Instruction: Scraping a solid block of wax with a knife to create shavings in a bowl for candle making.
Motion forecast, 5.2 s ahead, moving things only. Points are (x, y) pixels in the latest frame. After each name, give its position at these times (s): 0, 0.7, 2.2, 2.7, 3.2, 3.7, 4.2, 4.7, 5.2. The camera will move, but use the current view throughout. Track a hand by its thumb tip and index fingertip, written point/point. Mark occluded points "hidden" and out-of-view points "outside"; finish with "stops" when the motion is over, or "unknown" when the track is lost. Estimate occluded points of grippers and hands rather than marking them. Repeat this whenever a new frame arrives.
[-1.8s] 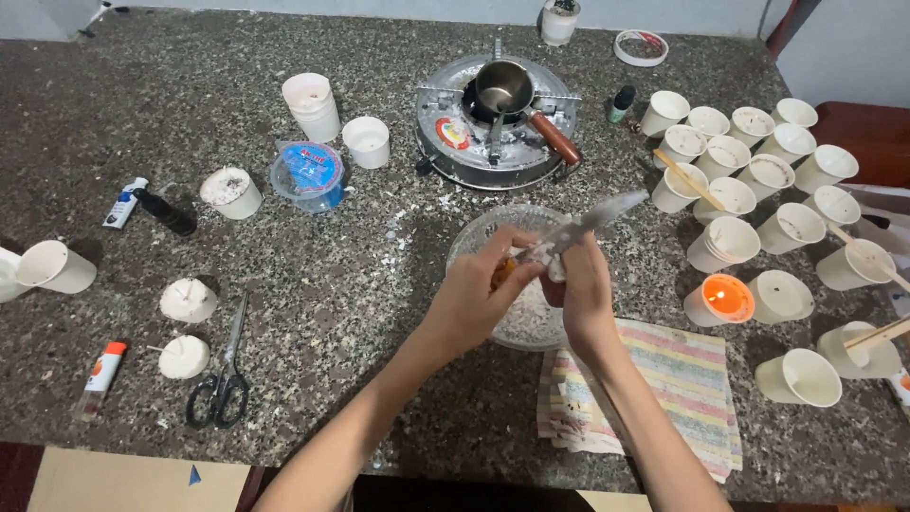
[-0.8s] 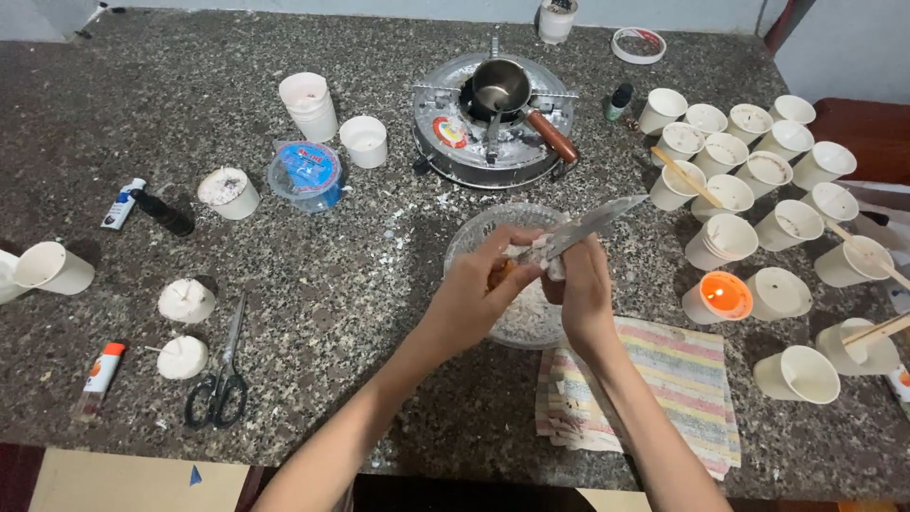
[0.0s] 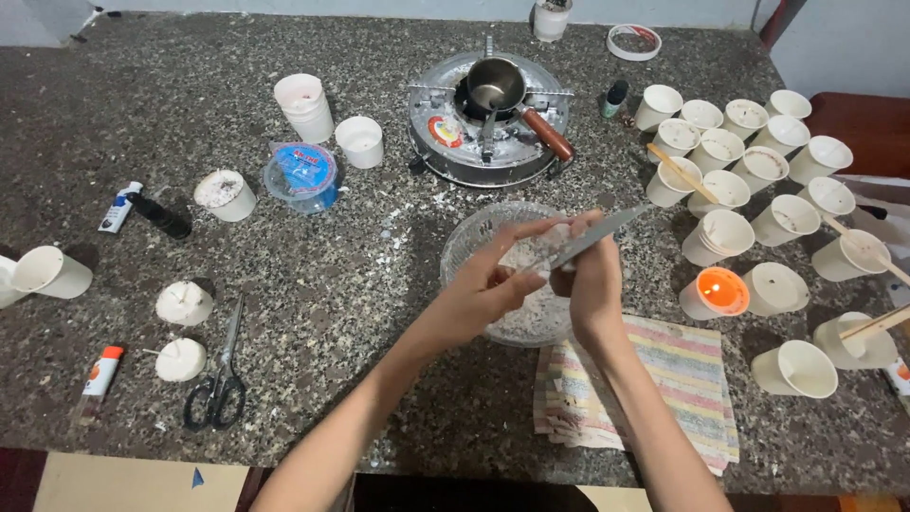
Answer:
knife with yellow-orange handle: (557, 257) (564, 264) (545, 242) (565, 265) (550, 245) (560, 260) (548, 251) (545, 240) (503, 262)
white wax chunk: (559, 240) (562, 239) (549, 262) (562, 243) (553, 263) (554, 246) (555, 258) (552, 262) (556, 230)
left hand: (542, 277)/(556, 228) (544, 281)/(556, 233) (530, 264)/(542, 234) (543, 284)/(561, 231) (532, 271)/(540, 247) (549, 281)/(555, 234) (531, 264)/(550, 233) (528, 265)/(532, 244) (511, 246)/(513, 242)
right hand: (576, 226)/(564, 242) (575, 224)/(557, 247) (553, 234)/(545, 260) (579, 223)/(567, 247) (557, 232)/(537, 267) (570, 230)/(553, 246) (560, 236)/(546, 252) (549, 246)/(544, 276) (554, 229)/(548, 226)

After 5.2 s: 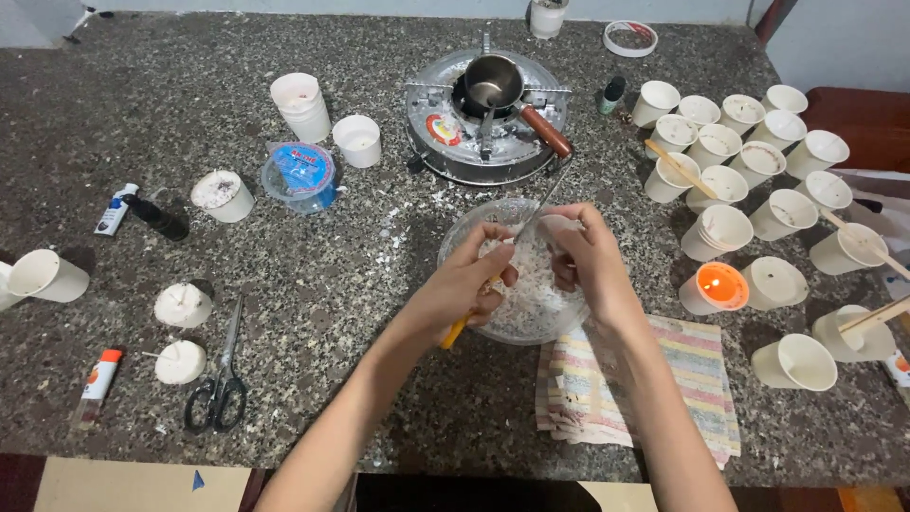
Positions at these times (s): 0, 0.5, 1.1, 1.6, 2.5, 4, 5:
knife with yellow-orange handle: (502, 259) (542, 254) (553, 262) (538, 238) (549, 250) (536, 236) (567, 269)
white wax chunk: (555, 226) (555, 227) (556, 236) (550, 250) (555, 250) (545, 257) (559, 241)
left hand: (510, 243)/(512, 239) (535, 266)/(538, 221) (545, 277)/(549, 217) (524, 258)/(531, 236) (532, 267)/(533, 239) (521, 255)/(528, 239) (549, 285)/(557, 219)
right hand: (553, 226)/(546, 222) (569, 218)/(551, 235) (557, 217)/(553, 242) (545, 236)/(554, 262) (536, 225)/(548, 258) (528, 247)/(540, 273) (562, 221)/(543, 231)

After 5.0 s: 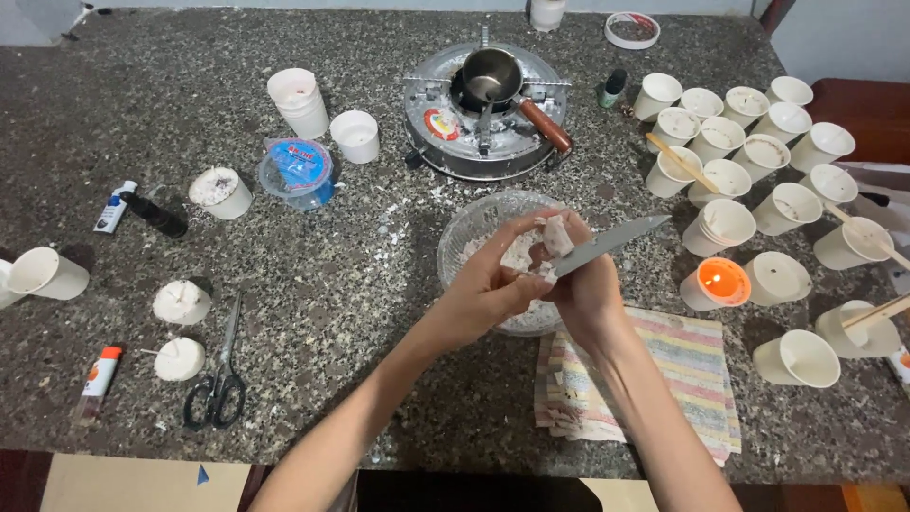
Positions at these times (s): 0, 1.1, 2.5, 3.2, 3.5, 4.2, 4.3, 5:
knife with yellow-orange handle: (564, 265) (553, 254) (504, 260) (535, 248) (525, 236) (533, 245) (531, 243) (539, 247)
white wax chunk: (557, 236) (552, 236) (570, 218) (536, 218) stops
left hand: (547, 281)/(555, 214) (543, 272)/(539, 236) (511, 235)/(510, 229) (527, 262)/(525, 203) (518, 251)/(521, 209) (526, 259)/(527, 204) (523, 255)/(526, 202) (530, 260)/(531, 204)
right hand: (560, 216)/(542, 226) (546, 222)/(541, 246) (550, 215)/(556, 213) (539, 239)/(530, 217) (536, 241)/(537, 242) (545, 241)/(536, 214) (542, 246)/(539, 238) (539, 246)/(549, 239)

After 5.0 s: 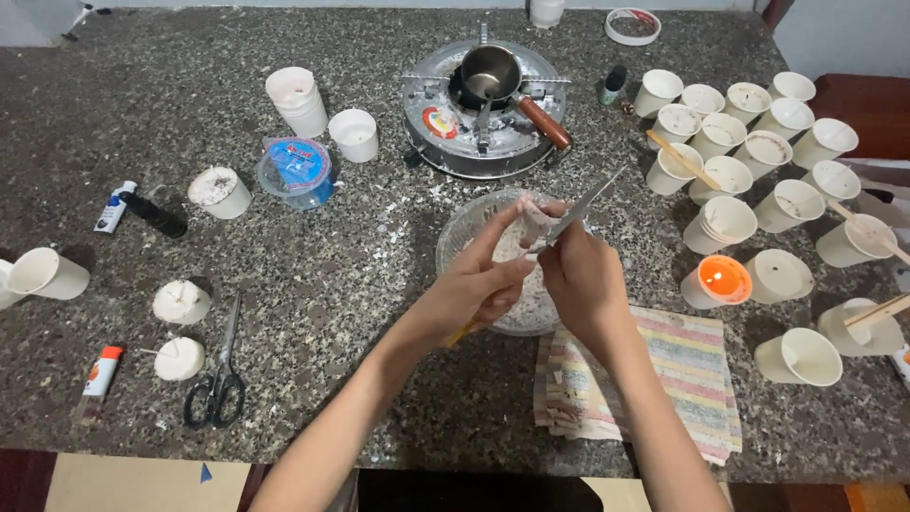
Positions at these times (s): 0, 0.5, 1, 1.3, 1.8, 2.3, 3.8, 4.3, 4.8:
knife with yellow-orange handle: (539, 246) (525, 234) (536, 242) (545, 249) (535, 242) (525, 231) (512, 215) (544, 235) (543, 225)
white wax chunk: (536, 220) (535, 231) (534, 223) (544, 217) (539, 215) (543, 239) (559, 208) (557, 203) (557, 223)
left hand: (530, 259)/(531, 203) (519, 245)/(523, 213) (527, 254)/(528, 210) (534, 265)/(531, 195) (529, 259)/(533, 200) (520, 245)/(525, 227) (523, 213)/(536, 246) (554, 254)/(547, 181) (537, 233)/(554, 187)
right hand: (540, 244)/(549, 238) (532, 252)/(544, 252) (546, 250)/(546, 241) (556, 241)/(544, 211) (554, 244)/(553, 229) (530, 259)/(541, 241) (569, 201)/(553, 212) (553, 178)/(541, 214) (545, 197)/(551, 238)

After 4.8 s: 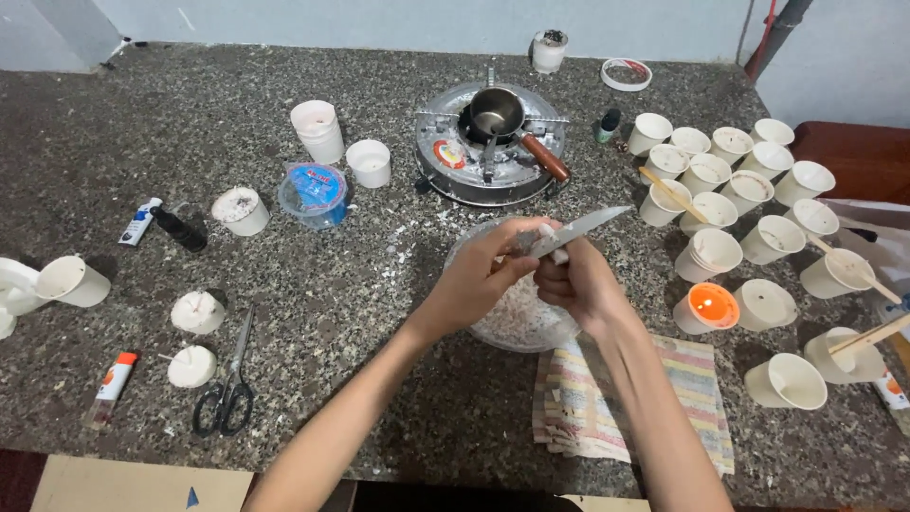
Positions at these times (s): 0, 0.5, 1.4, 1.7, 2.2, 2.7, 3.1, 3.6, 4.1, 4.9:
knife with yellow-orange handle: (542, 246) (536, 237) (549, 250) (541, 240) (527, 260) (526, 256) (513, 267) (556, 266) stops
white wax chunk: (555, 246) (544, 256) (553, 257) (546, 259) (559, 254) (555, 250) (566, 239) (588, 232) (584, 238) (579, 237)
left hand: (536, 254)/(552, 213) (533, 250)/(529, 237) (541, 265)/(549, 235) (537, 253)/(531, 239) (527, 255)/(538, 253) (526, 255)/(524, 233) (521, 278)/(522, 267) (547, 274)/(530, 281) (546, 277)/(524, 289) (544, 273)/(524, 287)
right hand: (544, 222)/(549, 260) (532, 268)/(553, 269) (535, 237)/(538, 256) (542, 277)/(554, 272) (560, 241)/(557, 262) (562, 240)/(563, 260) (568, 226)/(559, 253) (587, 210)/(577, 244) (587, 215)/(578, 252) (584, 215)/(577, 254)

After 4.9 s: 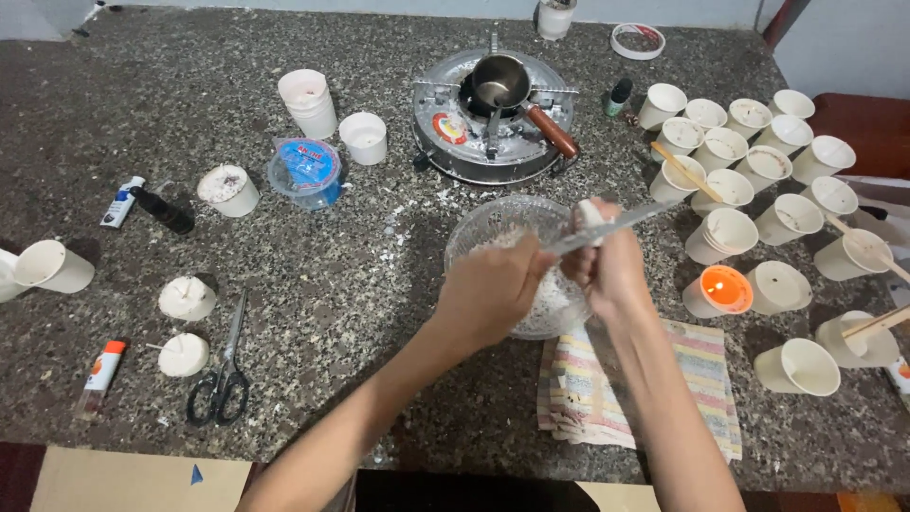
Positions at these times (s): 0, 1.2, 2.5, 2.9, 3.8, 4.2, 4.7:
knife with yellow-orange handle: (563, 246) (564, 244) (550, 226) (554, 239) (541, 216) (550, 224) (553, 230)
left hand: (554, 259)/(531, 272) (550, 254)/(524, 272) (534, 239)/(523, 273) (543, 251)/(520, 269) (529, 234)/(509, 260) (535, 240)/(521, 270) (544, 247)/(521, 267)
right hand: (596, 196)/(587, 238) (587, 204)/(590, 239) (596, 185)/(573, 251) (597, 196)/(601, 238) (583, 192)/(580, 232) stops

